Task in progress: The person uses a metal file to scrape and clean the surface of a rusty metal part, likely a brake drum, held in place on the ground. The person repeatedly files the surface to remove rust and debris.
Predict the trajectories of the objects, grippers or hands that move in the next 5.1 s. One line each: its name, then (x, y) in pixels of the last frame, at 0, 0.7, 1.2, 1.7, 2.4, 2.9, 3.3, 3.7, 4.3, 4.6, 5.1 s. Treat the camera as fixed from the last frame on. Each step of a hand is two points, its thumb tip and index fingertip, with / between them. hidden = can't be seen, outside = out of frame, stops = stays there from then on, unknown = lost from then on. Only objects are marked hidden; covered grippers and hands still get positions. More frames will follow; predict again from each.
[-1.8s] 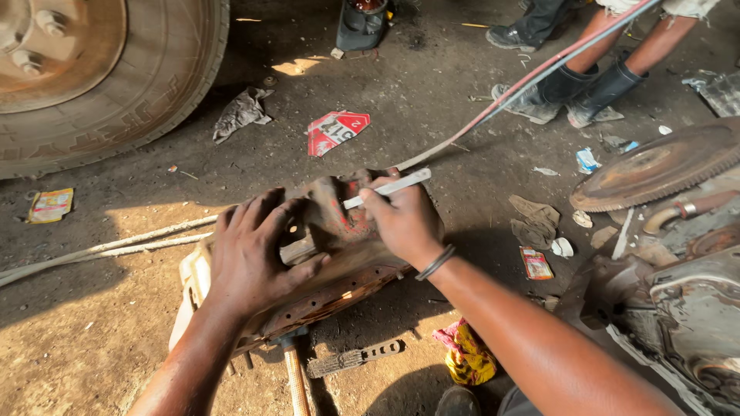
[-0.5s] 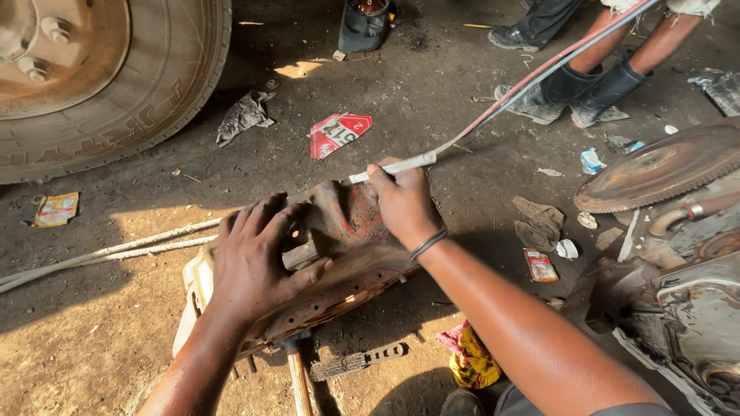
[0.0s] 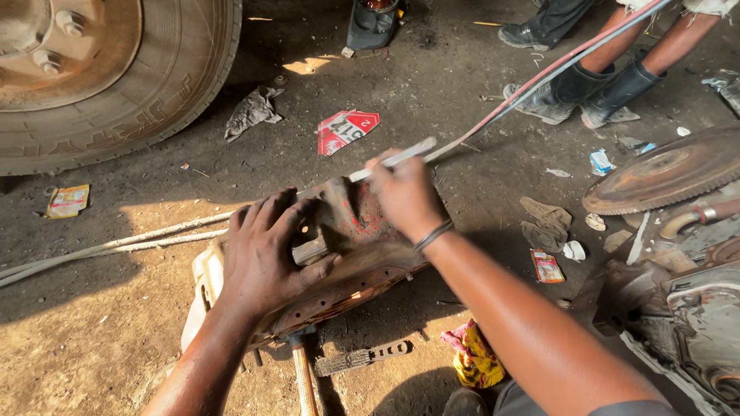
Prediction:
flat metal file blade: (393, 159) (383, 169) (375, 195) (388, 199) (392, 176) (383, 185) (377, 191) (391, 175) (384, 184) (372, 199) (361, 227)
right hand: (369, 160)/(371, 173) (367, 166)/(373, 175) (365, 191)/(372, 202) (371, 190)/(385, 206) (378, 180)/(382, 187) (365, 181)/(372, 182) (365, 183)/(372, 186) (370, 185)/(371, 192) (363, 195)/(364, 194) (352, 194)/(350, 188) (346, 222)/(344, 213)

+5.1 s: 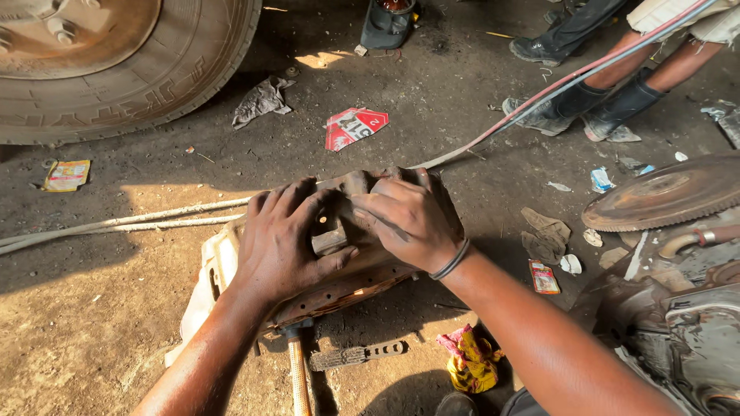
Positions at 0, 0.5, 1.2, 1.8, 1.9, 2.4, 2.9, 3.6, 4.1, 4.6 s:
flat metal file blade: (380, 222) (388, 228) (385, 231) (374, 248) (369, 244) (384, 259) (376, 248) (437, 211) (414, 227) (446, 226)
left hand: (350, 255)/(326, 185) (351, 255)/(314, 174) stops
right hand: (365, 216)/(364, 207) (363, 225)/(362, 222) (375, 226)/(369, 215) (358, 224)/(360, 220) (363, 217)/(367, 220) (363, 234)/(361, 221) (373, 227)/(372, 223) (404, 212)/(404, 227) (390, 228)/(386, 234) (421, 219)/(416, 228)

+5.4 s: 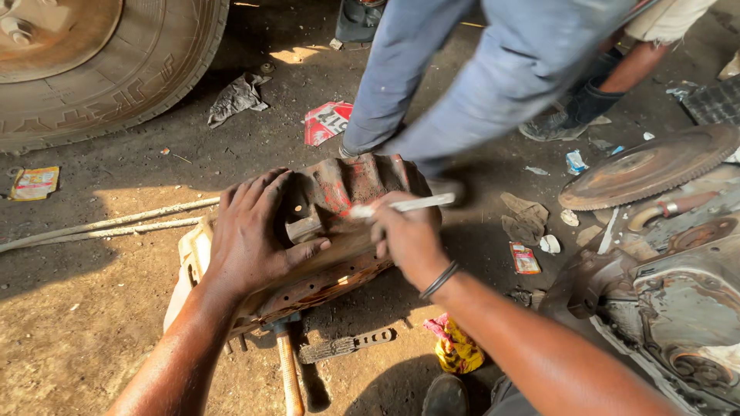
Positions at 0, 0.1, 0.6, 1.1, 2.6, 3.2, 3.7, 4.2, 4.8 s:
flat metal file blade: (404, 206) (421, 196) (386, 228) (412, 203) (400, 214) (384, 232) (398, 202) (402, 205) (406, 206)
right hand: (381, 211)/(376, 215) (387, 204)/(381, 216) (367, 212)/(364, 224) (376, 199)/(373, 216) (373, 216)/(369, 226) (363, 217)/(365, 224) (374, 205)/(382, 206) (370, 206)/(376, 210) (366, 204)/(374, 216)

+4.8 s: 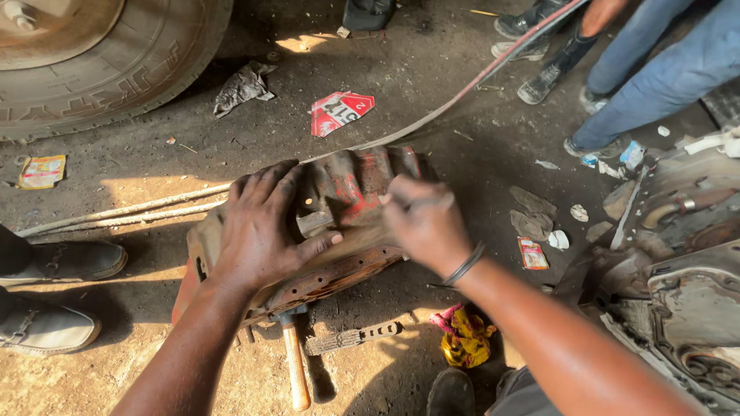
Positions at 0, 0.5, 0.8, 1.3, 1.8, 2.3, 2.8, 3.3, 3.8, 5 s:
flat metal file blade: (419, 202) (380, 233) (374, 234) (391, 216) (394, 207) (382, 210) (376, 237) (376, 234) (374, 236) (352, 215)
left hand: (337, 243)/(298, 164) (335, 243)/(298, 164) (337, 246)/(295, 163) (337, 244)/(303, 165) (339, 243)/(333, 187) (336, 234)/(329, 217) (326, 248)/(305, 160) (324, 250)/(305, 161) (326, 245)/(306, 156) (320, 245)/(305, 160)
right hand: (378, 199)/(385, 211) (363, 217)/(365, 220) (364, 224)/(369, 227) (360, 213)/(366, 211) (360, 214)/(359, 216) (353, 215)/(354, 220) (352, 222)/(352, 234) (349, 223)/(348, 242) (349, 225)/(354, 235) (341, 208)/(346, 221)

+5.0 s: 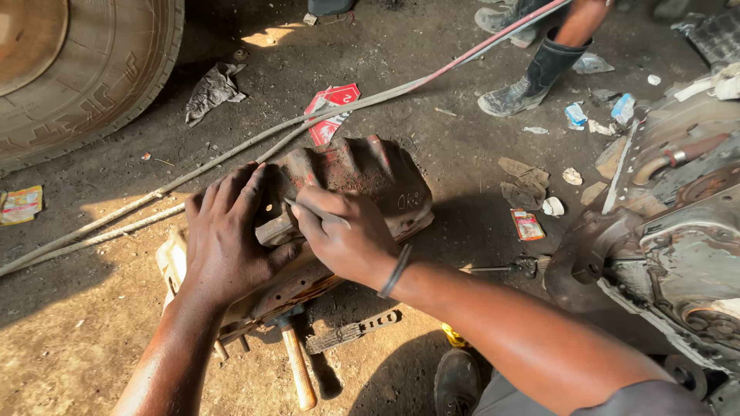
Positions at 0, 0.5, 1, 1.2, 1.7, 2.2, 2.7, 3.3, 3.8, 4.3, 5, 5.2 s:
flat metal file blade: (317, 213) (348, 203) (335, 201) (336, 199) (343, 208) (342, 208) (336, 198) (338, 205) (340, 208) (338, 207) (349, 191) (344, 188)
left hand: (292, 246)/(262, 162) (305, 245)/(259, 160) (302, 246)/(263, 160) (299, 243)/(263, 158) (303, 244)/(264, 161) (300, 244)/(265, 159) (295, 243)/(264, 162) (308, 242)/(259, 162) stops
right hand: (303, 207)/(312, 219) (318, 205)/(313, 217) (309, 205)/(305, 216) (312, 206)/(309, 217) (306, 202)/(308, 220) (303, 208)/(301, 221) (309, 202)/(308, 217) (312, 203)/(304, 208) (302, 210)/(299, 220) (306, 212)/(306, 222) (312, 192)/(315, 206) (314, 196)/(318, 206)

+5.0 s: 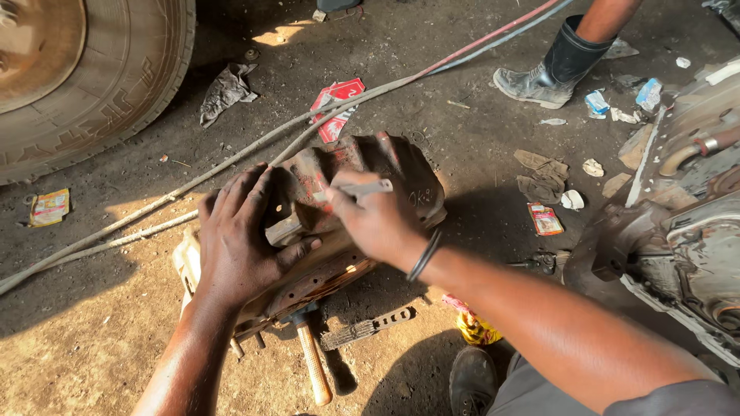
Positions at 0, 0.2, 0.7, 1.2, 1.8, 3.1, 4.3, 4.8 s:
flat metal file blade: (354, 191) (350, 188) (340, 211) (347, 188) (328, 216) (323, 203) (347, 234) (331, 211)
right hand: (317, 193)/(321, 206) (319, 196)/(324, 206) (324, 203)/(336, 215) (315, 191)/(321, 199) (311, 199)/(331, 213) (311, 202)/(315, 207) (323, 220)/(327, 219) (321, 203)/(325, 201)

